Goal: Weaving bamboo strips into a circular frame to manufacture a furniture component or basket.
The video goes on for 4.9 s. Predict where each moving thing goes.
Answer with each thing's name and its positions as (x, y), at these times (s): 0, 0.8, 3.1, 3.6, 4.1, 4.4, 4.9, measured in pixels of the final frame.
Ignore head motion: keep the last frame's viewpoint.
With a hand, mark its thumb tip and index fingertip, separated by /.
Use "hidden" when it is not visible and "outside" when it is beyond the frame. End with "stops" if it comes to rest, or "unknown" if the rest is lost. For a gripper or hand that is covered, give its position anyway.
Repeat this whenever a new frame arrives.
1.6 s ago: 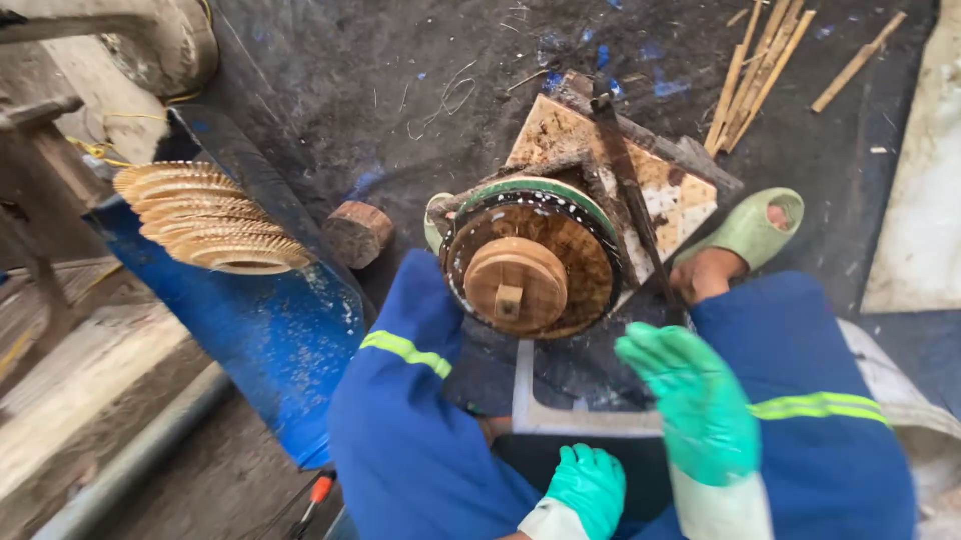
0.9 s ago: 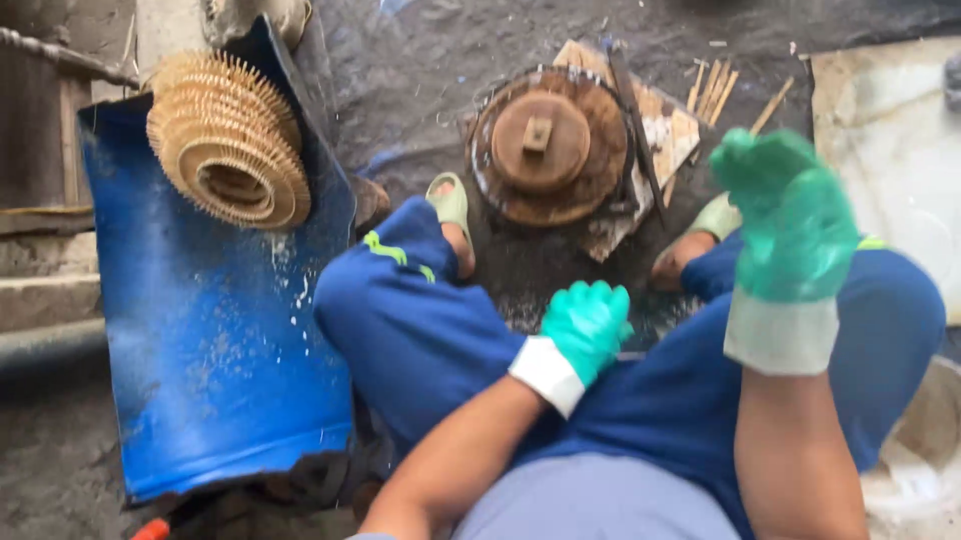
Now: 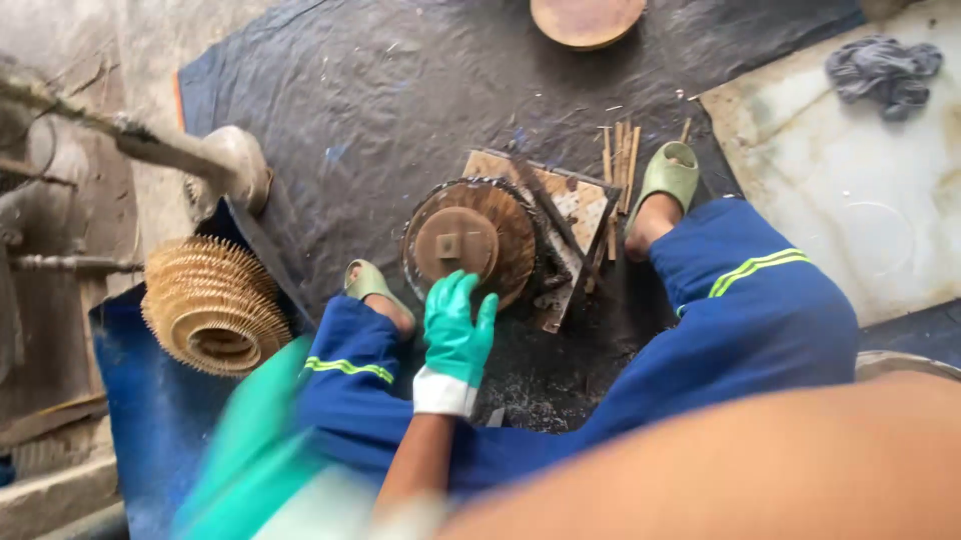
spoked circular bamboo frame: (222, 339) (222, 339) (179, 308) (473, 248) stops
long dark metal blade: (550, 210) (550, 210) (555, 231) (569, 207) (558, 218) stops
left hand: (491, 296)/(473, 275) (481, 241)/(429, 216) (243, 326)/(174, 308) (506, 329)/(482, 273) (504, 240)/(498, 247) (499, 239)/(496, 241) (480, 234)/(482, 228)
right hand: (643, 244)/(643, 246) (562, 251)/(588, 228) (522, 183)/(517, 171) (537, 229)/(548, 233) (527, 237)/(535, 240) (522, 240)/(528, 243) (526, 230)/(532, 234)

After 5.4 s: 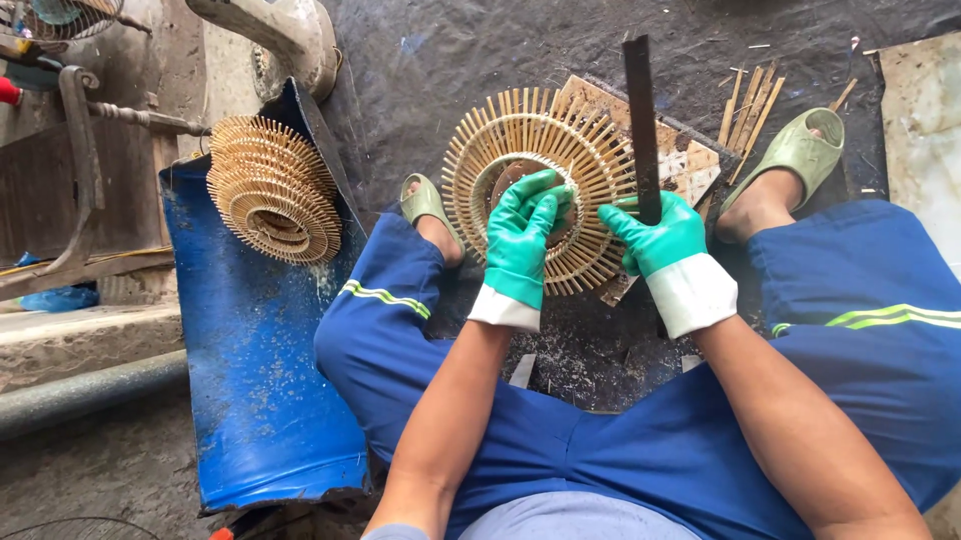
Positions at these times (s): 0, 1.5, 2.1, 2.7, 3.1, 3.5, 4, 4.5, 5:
long dark metal blade: (647, 183) (649, 196) (653, 180) (649, 175) (650, 179) (687, 147) (643, 139) (732, 206) (646, 312)
round wooden turntable mold: (518, 195) (518, 195) (518, 195) (518, 195) (518, 195) (541, 194) stops
left hand: (550, 200)/(550, 178) (580, 193)/(578, 178) (474, 231)/(458, 209) (549, 230)/(523, 178) (561, 237)/(535, 174) (557, 243)/(542, 179) (543, 244)/(550, 180) (554, 239)/(524, 170) (553, 233)/(529, 167)
right hand: (607, 208)/(618, 211) (608, 213)/(618, 215) (617, 198)/(631, 202) (613, 189)/(625, 194) (612, 196)/(624, 204) (638, 168)/(662, 184) (597, 168)/(636, 156) (729, 196)/(712, 198) (631, 278)/(625, 255)

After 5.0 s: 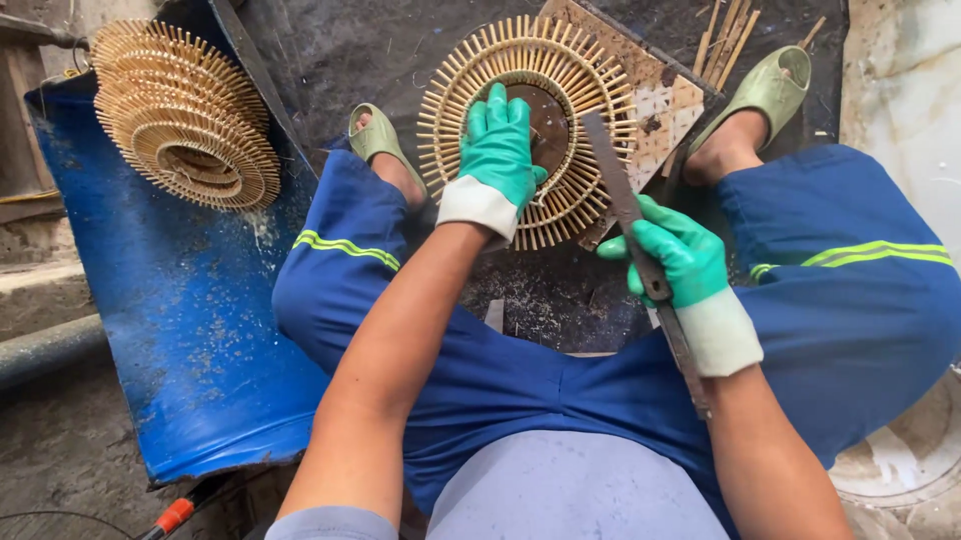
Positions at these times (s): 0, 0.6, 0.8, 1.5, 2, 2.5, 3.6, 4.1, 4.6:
long dark metal blade: (646, 262) (670, 270) (682, 293) (648, 255) (643, 257) (669, 285) (669, 299) (644, 263) (671, 264)
left hand: (541, 179)/(517, 101) (552, 175)/(531, 105) (548, 180)/(533, 110) (549, 177)/(517, 100) (549, 177)/(527, 101) (522, 177)/(544, 113) (549, 178)/(530, 106) (552, 179)/(525, 96) (554, 179)/(543, 102)
right hand: (633, 228)/(624, 203) (669, 237)/(663, 205) (681, 252)/(666, 226) (646, 215)/(636, 191) (638, 218)/(631, 193) (674, 251)/(667, 226) (675, 258)/(661, 232) (653, 222)/(646, 197) (673, 233)/(670, 201)

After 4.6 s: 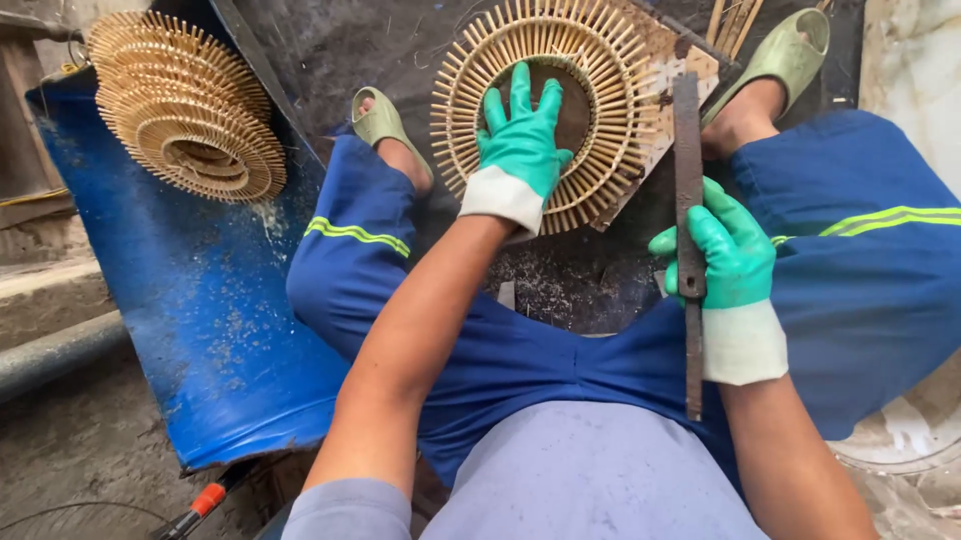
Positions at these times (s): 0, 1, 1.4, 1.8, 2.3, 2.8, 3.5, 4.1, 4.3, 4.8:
long dark metal blade: (691, 247) (688, 284) (683, 265) (650, 238) (697, 272) (692, 287) (685, 270) (689, 271) (687, 276) (696, 279)
left hand: (568, 163)/(556, 84) (564, 166)/(545, 82) (555, 171)/(555, 88) (561, 166)/(532, 81) (544, 172)/(540, 79) (527, 155)/(552, 83) (550, 162)/(551, 74) (558, 166)/(563, 76) (559, 168)/(569, 82) (563, 159)/(537, 74)
right hand: (693, 216)/(689, 183) (690, 240)/(678, 214) (689, 232)/(683, 201) (642, 199)/(634, 173) (691, 232)/(681, 206) (691, 249)/(682, 222) (690, 239)/(679, 214) (689, 231)/(676, 206) (689, 233)/(677, 207) (708, 235)/(696, 213)

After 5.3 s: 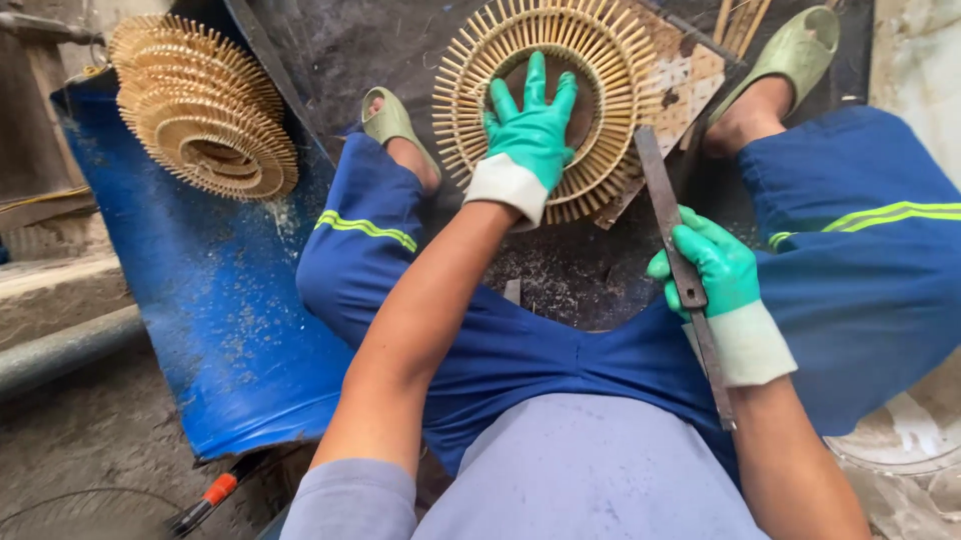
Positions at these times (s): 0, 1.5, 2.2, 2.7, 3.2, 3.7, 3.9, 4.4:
long dark metal blade: (686, 278) (694, 274) (692, 272) (702, 266) (715, 140) (677, 100) (683, 90) (695, 106)
round wooden turntable mold: (548, 108) (549, 118) (543, 123) (544, 125) (545, 128) (532, 118) (535, 117) (546, 123)
left hand: (569, 159)/(571, 79) (565, 169)/(564, 90) (561, 161)/(550, 87) (555, 170)/(558, 89) (475, 160)/(467, 124) (508, 137)/(480, 77) (517, 142)/(480, 78) (480, 137)/(471, 109)
right hand: (690, 238)/(680, 213) (691, 238)/(677, 217) (688, 232)/(683, 204) (688, 223)/(678, 199) (681, 90)/(699, 50) (551, 63)/(595, 70) (543, 62)/(581, 68) outside/(626, 22)

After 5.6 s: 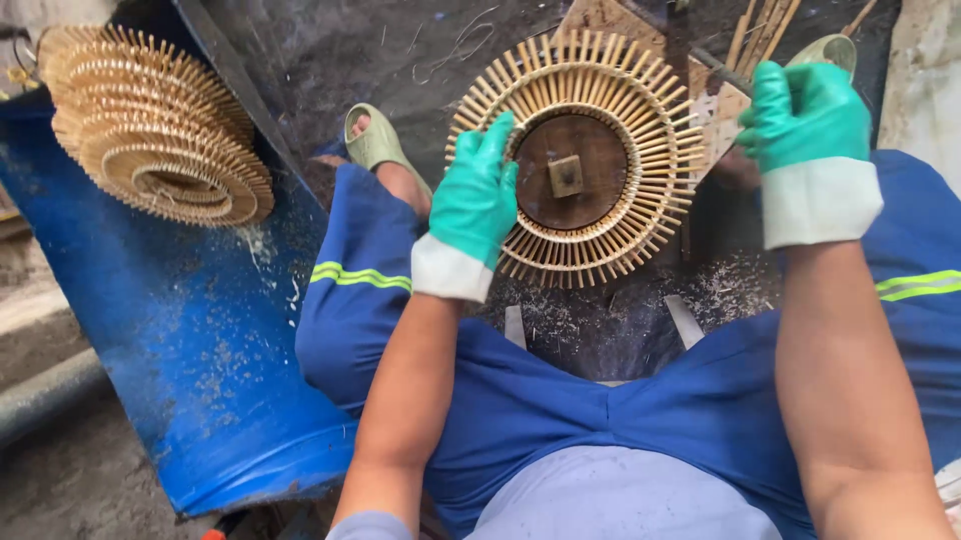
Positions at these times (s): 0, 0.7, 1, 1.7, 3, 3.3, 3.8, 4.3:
spoked circular bamboo frame: (572, 162) (570, 166) (574, 163) (572, 163) (610, 267) (578, 187) (574, 174) (572, 177)
long dark metal blade: (692, 143) (692, 143) (814, 127) (657, 165) (724, 157) (794, 130) (746, 151) (758, 141)
short flat bamboo strip: hidden hidden hidden (725, 132) (655, 271) (728, 178) (688, 185) (687, 183)
left hand: (514, 167)/(504, 114) (578, 225)/(577, 141) (576, 226)/(583, 140) (575, 224)/(583, 138) (662, 305)/(666, 274) (605, 224)/(558, 155) (597, 234)/(575, 148) (600, 231)/(567, 144)
right hand: (735, 89)/(731, 110) (769, 144)/(785, 128) (855, 98)/(850, 108) (671, 171)/(672, 180) (705, 318)/(689, 282) (778, 203)/(784, 199) (745, 193)/(764, 187) (747, 188)/(758, 185)

